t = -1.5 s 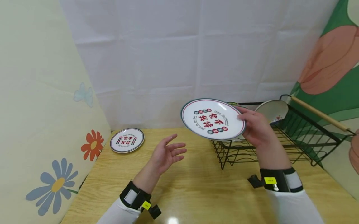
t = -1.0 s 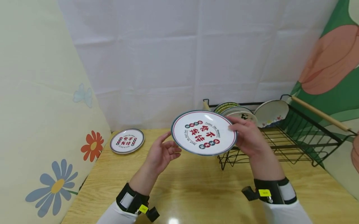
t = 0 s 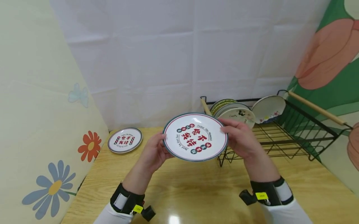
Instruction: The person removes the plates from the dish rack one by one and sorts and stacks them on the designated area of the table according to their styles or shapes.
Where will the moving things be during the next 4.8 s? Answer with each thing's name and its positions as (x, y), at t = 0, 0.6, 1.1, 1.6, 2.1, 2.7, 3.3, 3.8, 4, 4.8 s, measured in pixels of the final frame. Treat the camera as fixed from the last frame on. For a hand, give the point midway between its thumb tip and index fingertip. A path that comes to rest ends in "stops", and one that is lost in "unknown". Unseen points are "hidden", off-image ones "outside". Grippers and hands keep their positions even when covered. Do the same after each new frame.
blue-rimmed plate with red Chinese characters: (195, 137) (194, 141) (194, 139) (187, 131) (166, 118) (139, 116) (128, 130) (124, 135) (124, 136) (123, 139)
left hand: (177, 133) (179, 137) (179, 138) (173, 134) (156, 125) (134, 125) (125, 138) (121, 143) (121, 144) (120, 146)
right hand: (224, 123) (222, 124) (223, 121) (225, 120) (218, 123) (201, 132) (192, 145) (188, 151) stops

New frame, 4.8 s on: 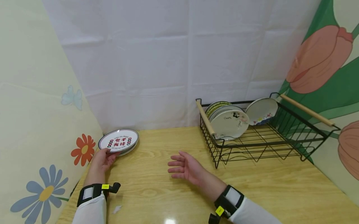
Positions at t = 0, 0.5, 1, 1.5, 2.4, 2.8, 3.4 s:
left hand: (115, 149) (114, 148) (114, 151) (114, 152) (103, 138) (110, 130) (132, 125)
right hand: (182, 155) (182, 155) (181, 156) (181, 157) (177, 157) (183, 144) (208, 106)

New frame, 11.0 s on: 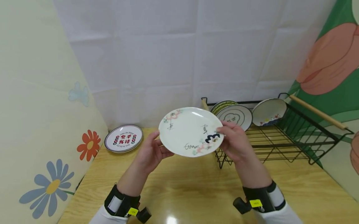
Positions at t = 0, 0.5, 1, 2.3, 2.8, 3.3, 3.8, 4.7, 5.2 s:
white plate with pink flowers and black motif: (191, 132) (187, 133) (186, 135) (172, 126) (147, 120) (130, 127) (122, 134) (121, 137) (121, 137)
left hand: (171, 131) (171, 131) (170, 133) (161, 130) (140, 126) (124, 131) (117, 140) (115, 144) (114, 144)
right hand: (221, 124) (218, 126) (217, 126) (214, 123) (209, 127) (203, 131) (195, 138) (192, 144) (190, 146)

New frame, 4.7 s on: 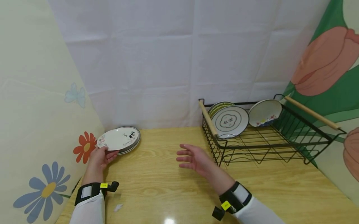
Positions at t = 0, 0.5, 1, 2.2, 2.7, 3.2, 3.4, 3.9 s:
left hand: (112, 146) (111, 145) (112, 146) (113, 147) (108, 143) (120, 128) (125, 125) (141, 126)
right hand: (189, 145) (187, 147) (187, 147) (188, 149) (186, 149) (190, 145) (194, 142) (212, 114)

